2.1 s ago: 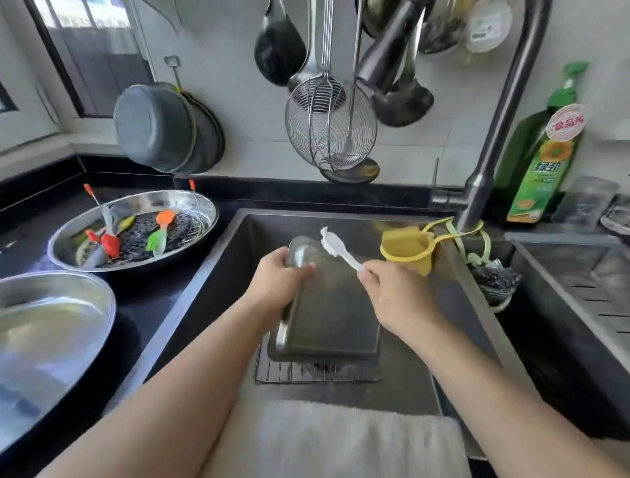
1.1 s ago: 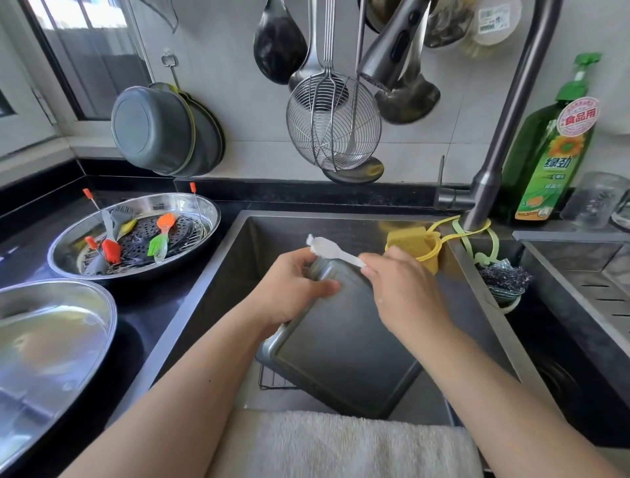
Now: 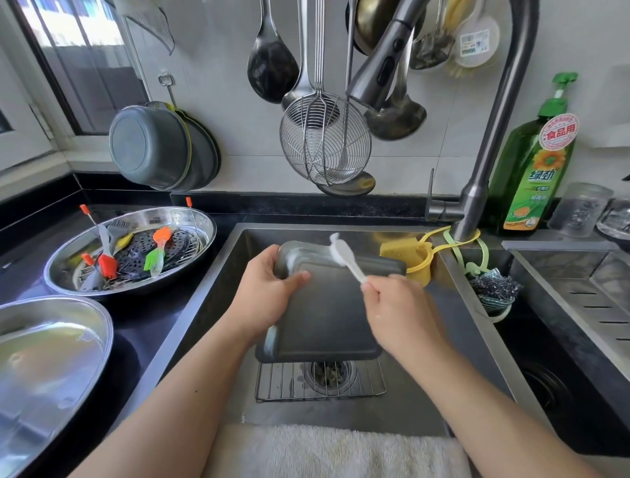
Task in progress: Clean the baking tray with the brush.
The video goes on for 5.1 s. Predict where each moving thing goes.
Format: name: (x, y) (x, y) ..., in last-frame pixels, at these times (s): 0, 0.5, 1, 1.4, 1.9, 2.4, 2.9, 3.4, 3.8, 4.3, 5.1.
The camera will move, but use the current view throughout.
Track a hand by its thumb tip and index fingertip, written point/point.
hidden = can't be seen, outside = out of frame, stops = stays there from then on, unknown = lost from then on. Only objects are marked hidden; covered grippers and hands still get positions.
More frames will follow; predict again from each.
rectangular metal baking tray: (325, 304) (327, 305) (326, 302) (325, 295) (313, 277) (333, 295) (304, 275) (316, 277) (321, 295) (328, 290) (338, 301)
small white cleaning brush: (349, 260) (351, 261) (355, 262) (383, 257) (394, 255) (409, 244) (394, 275) (401, 264) (395, 256) (393, 246) (348, 263)
left hand: (308, 275)/(302, 264) (311, 275)/(304, 264) (309, 268)/(299, 260) (300, 256)/(290, 253) (271, 244)/(264, 235) (281, 254)/(280, 247) (249, 247)/(247, 237) (258, 250)/(262, 243) (267, 252)/(269, 247) (283, 251)/(285, 244) (299, 254)/(299, 249)
right hand: (368, 281)/(369, 304) (369, 284)/(370, 307) (374, 284)/(387, 313) (397, 278)/(402, 309) (411, 275)/(416, 307) (423, 265)/(426, 293) (413, 292)/(413, 312) (417, 283)/(419, 307) (415, 278)/(412, 298) (406, 267)/(405, 290) (365, 284)/(367, 304)

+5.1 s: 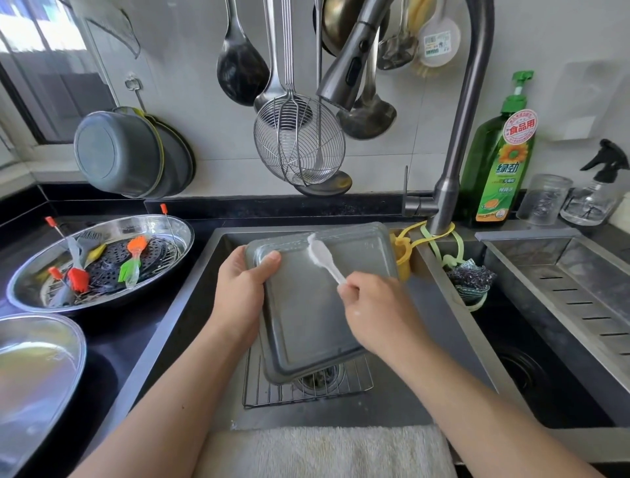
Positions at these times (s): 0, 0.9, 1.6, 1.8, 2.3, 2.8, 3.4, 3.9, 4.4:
rectangular metal baking tray: (320, 301) (328, 298) (319, 310) (312, 317) (298, 317) (268, 332) (297, 314) (305, 305) (300, 293)
small white cleaning brush: (328, 262) (308, 270) (340, 258) (293, 275) (296, 266) (286, 299) (297, 274) (294, 278) (289, 289)
left hand: (278, 255)/(279, 251) (280, 251)/(283, 251) (255, 235)/(283, 255) (259, 236)/(273, 267) (254, 230)/(279, 272) (253, 234)/(264, 268) (287, 282)/(293, 261) (295, 296)/(297, 261) (281, 271)/(290, 251)
right hand: (346, 282)/(349, 301) (326, 293)/(328, 310) (356, 281)/(364, 305) (310, 302)/(317, 322) (315, 290)/(320, 306) (299, 316)/(323, 344) (312, 297)/(333, 326) (310, 304)/(335, 329) (304, 310)/(333, 336)

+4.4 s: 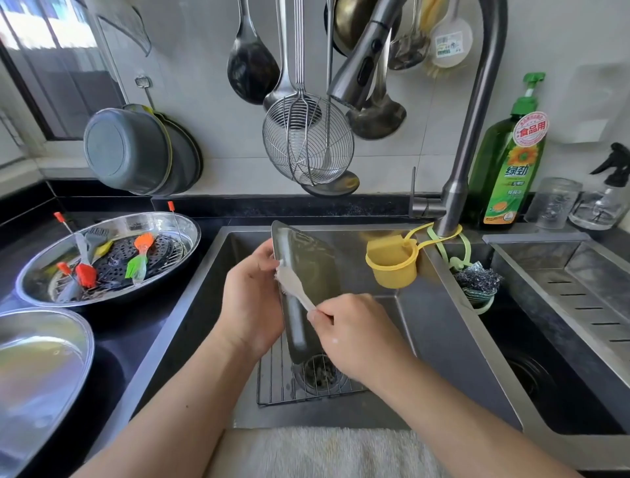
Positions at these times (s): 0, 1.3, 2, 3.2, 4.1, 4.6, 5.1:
rectangular metal baking tray: (307, 293) (279, 292) (297, 305) (309, 300) (324, 316) (336, 340) (344, 346)
small white cleaning brush: (296, 288) (293, 319) (307, 347) (311, 357) (314, 304) (307, 315) (325, 283)
left hand: (289, 269)/(298, 250) (262, 243)/(279, 248) (250, 280)/(256, 273) (249, 282)/(257, 276) (266, 275)/(278, 275) (288, 282)/(297, 285) (291, 284)/(302, 286)
right hand: (311, 310)/(341, 336) (305, 332)/(332, 356) (324, 355)/(359, 375) (330, 351)/(351, 365) (332, 311)/(349, 330) (325, 321)/(347, 340) (340, 293)/(361, 315)

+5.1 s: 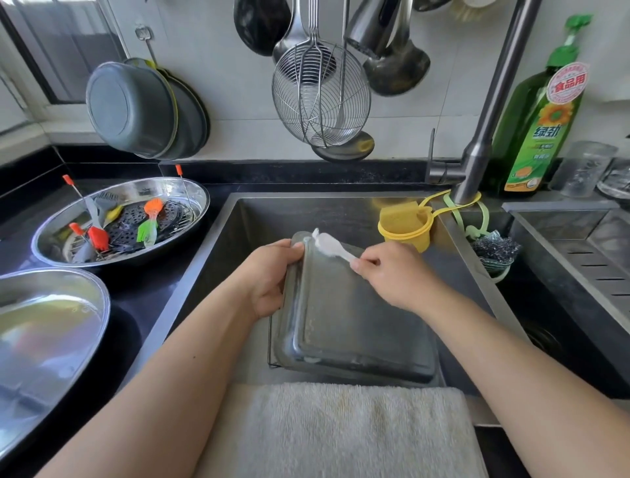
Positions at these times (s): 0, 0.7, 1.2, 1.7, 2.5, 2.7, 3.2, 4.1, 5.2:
rectangular metal baking tray: (354, 310) (342, 271) (332, 259) (329, 256) (307, 230) (304, 233) (284, 231) (284, 227) (317, 244)
small white cleaning brush: (337, 248) (326, 252) (343, 233) (375, 219) (349, 238) (312, 283) (311, 279) (351, 242) (326, 255)
left hand: (302, 249)/(314, 251) (274, 211)/(298, 227) (256, 211)/(284, 224) (253, 212)/(277, 223) (220, 225)/(233, 223) (218, 226)/(235, 226) (200, 238)/(223, 238) (188, 229)/(210, 239) (218, 199)/(255, 230)
right hand: (352, 259)/(373, 281) (345, 261)/(367, 287) (360, 244)/(376, 272) (386, 230)/(396, 262) (364, 250)/(378, 280) (328, 294)/(353, 321) (331, 289)/(352, 314) (363, 255)/(375, 283) (342, 268)/(361, 298)

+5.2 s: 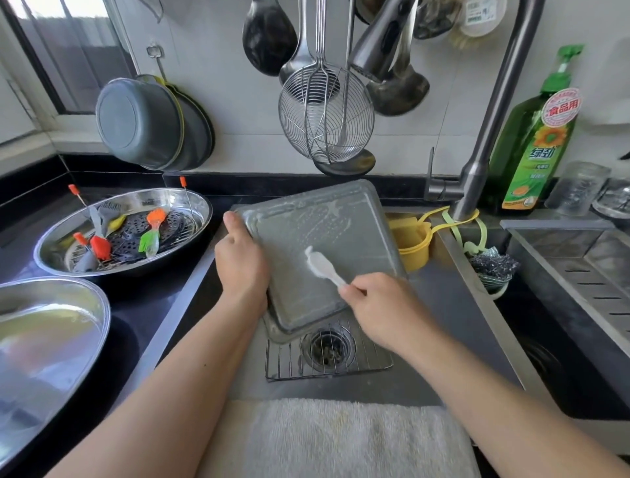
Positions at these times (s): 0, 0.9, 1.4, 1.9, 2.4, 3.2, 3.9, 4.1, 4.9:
rectangular metal baking tray: (318, 258) (335, 274) (322, 271) (330, 276) (322, 267) (321, 251) (348, 327) (341, 325) (324, 312)
small white cleaning brush: (327, 269) (406, 233) (381, 234) (358, 237) (428, 212) (443, 219) (410, 246) (410, 235) (381, 240)
left hand: (221, 212)/(257, 244) (243, 209)/(261, 252) (236, 207)/(248, 251) (249, 205)/(256, 246) (221, 212)/(247, 238) (225, 240)/(239, 247) (326, 286)/(298, 271) (330, 287)/(285, 258) (318, 269)/(316, 251)
right hand: (342, 283)/(360, 313) (417, 246)/(418, 281) (395, 245)/(402, 280) (373, 251)/(386, 285) (431, 231)/(420, 256) (426, 231)/(420, 242) (407, 283)/(409, 289) (408, 269)/(409, 279) (397, 253)/(400, 270)

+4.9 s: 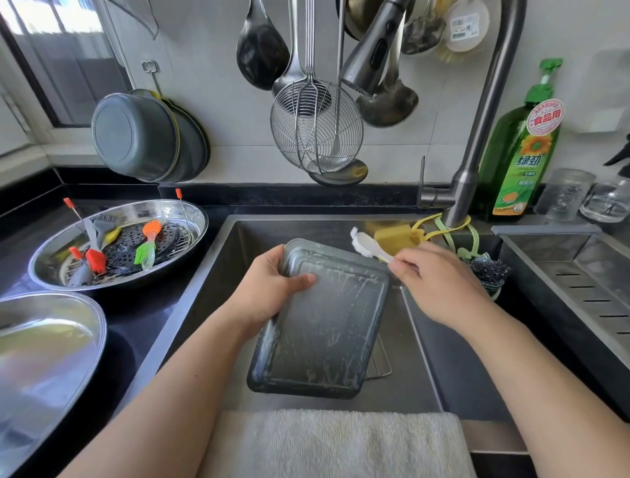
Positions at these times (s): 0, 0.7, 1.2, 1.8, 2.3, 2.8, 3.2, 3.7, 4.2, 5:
rectangular metal baking tray: (321, 320) (314, 308) (315, 302) (327, 308) (319, 298) (312, 289) (320, 301) (320, 284) (325, 282) (324, 305)
small white cleaning brush: (375, 248) (401, 260) (387, 248) (395, 237) (381, 249) (370, 246) (385, 242) (387, 238) (390, 246) (352, 248)
left hand: (314, 278)/(312, 260) (306, 265)/(303, 248) (300, 255)/(298, 244) (297, 248)/(294, 236) (276, 240)/(274, 232) (262, 234)/(260, 228) (284, 239)/(281, 229) (300, 236)/(292, 233) (304, 233)/(288, 242) (325, 276)/(331, 257)
right hand: (391, 261)/(395, 277) (416, 267)/(423, 288) (404, 260)/(411, 284) (405, 251)/(413, 285) (389, 261)/(405, 295) (380, 260)/(395, 295) (395, 256)/(405, 291) (393, 251)/(396, 284) (394, 258)/(396, 289) (358, 265)/(380, 296)

